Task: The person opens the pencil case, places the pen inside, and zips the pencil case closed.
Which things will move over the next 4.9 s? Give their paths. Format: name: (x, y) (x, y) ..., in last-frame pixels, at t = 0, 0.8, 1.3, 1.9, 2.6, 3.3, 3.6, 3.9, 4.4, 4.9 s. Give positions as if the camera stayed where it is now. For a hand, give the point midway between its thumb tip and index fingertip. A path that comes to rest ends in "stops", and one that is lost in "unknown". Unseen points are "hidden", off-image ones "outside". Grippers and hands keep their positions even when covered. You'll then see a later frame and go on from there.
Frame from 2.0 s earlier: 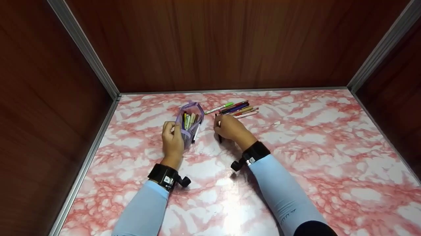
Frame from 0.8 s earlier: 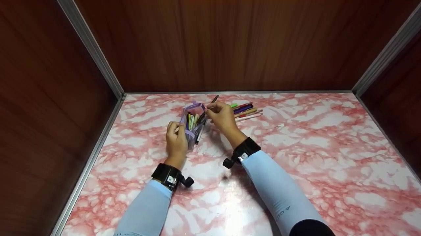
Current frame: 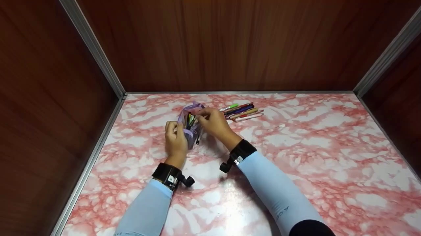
white pen with black ends: (199, 138) (199, 138) (202, 132) (207, 125) (211, 123) (212, 126) (209, 117) (208, 112) (197, 125) hidden
right hand: (201, 114) (205, 125) (204, 130) (211, 127) (214, 129) (214, 121) (212, 113) (211, 107) (202, 117) (208, 120)

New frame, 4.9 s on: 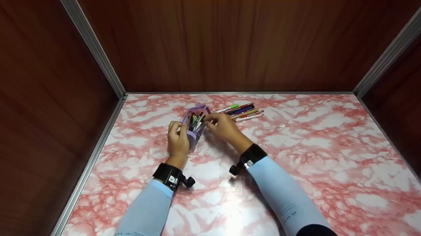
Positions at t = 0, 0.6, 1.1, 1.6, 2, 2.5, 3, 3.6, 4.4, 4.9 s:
pale pink pen: (250, 117) (250, 117) (248, 123) (248, 125) (249, 121) (247, 108) (239, 109) (213, 112) (201, 122) hidden
right hand: (208, 120) (245, 116) (251, 120) (251, 120) (249, 117) (249, 108) (240, 105) (217, 109) (210, 117) (244, 112)

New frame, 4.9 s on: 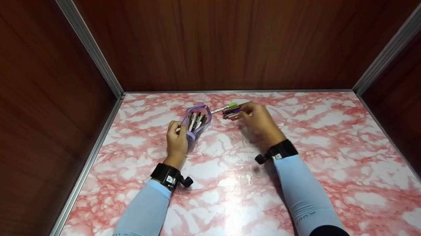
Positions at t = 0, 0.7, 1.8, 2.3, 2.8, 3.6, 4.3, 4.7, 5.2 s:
red capped pen: (235, 118) (235, 118) (246, 121) (246, 123) (246, 111) (236, 105) (209, 112) (199, 120) (196, 124)
right hand: (243, 111) (250, 115) (252, 119) (254, 120) (252, 111) (243, 95) (219, 103) (205, 115) (214, 118)

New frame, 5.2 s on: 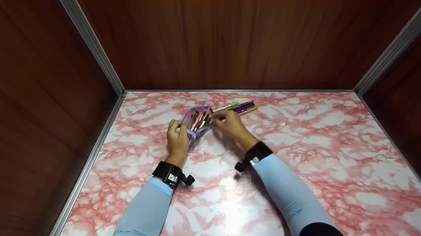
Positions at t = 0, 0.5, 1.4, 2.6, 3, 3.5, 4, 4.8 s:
tan pen: (247, 111) (247, 111) (245, 119) (247, 121) (246, 119) (241, 110) (228, 114) (199, 123)
right hand: (216, 117) (244, 113) (249, 116) (251, 120) (250, 117) (243, 111) (234, 99) (204, 116)

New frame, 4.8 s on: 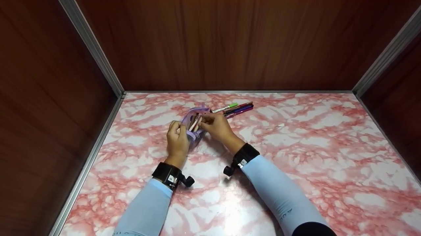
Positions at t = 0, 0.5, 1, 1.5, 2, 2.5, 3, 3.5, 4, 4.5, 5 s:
magenta pen: (240, 112) (240, 112) (240, 112) (240, 112) (240, 121) (241, 122) (241, 112) (238, 109) (224, 111) (205, 121) (199, 124)
right hand: (203, 118) (213, 119) (236, 115) (240, 116) (242, 119) (243, 120) (242, 111) (239, 99) (230, 102) (216, 115) (214, 121)

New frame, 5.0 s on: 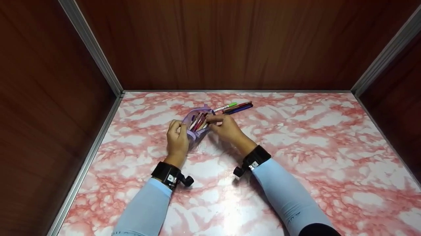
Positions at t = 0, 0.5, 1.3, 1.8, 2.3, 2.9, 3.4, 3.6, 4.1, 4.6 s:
blue pen with black cap: (239, 110) (239, 110) (239, 110) (238, 117) (238, 121) (240, 109) (229, 112) (223, 112) (211, 119) (200, 123)
right hand: (213, 120) (235, 113) (238, 114) (241, 115) (242, 120) (239, 105) (235, 98) (231, 100) (222, 109) (211, 118)

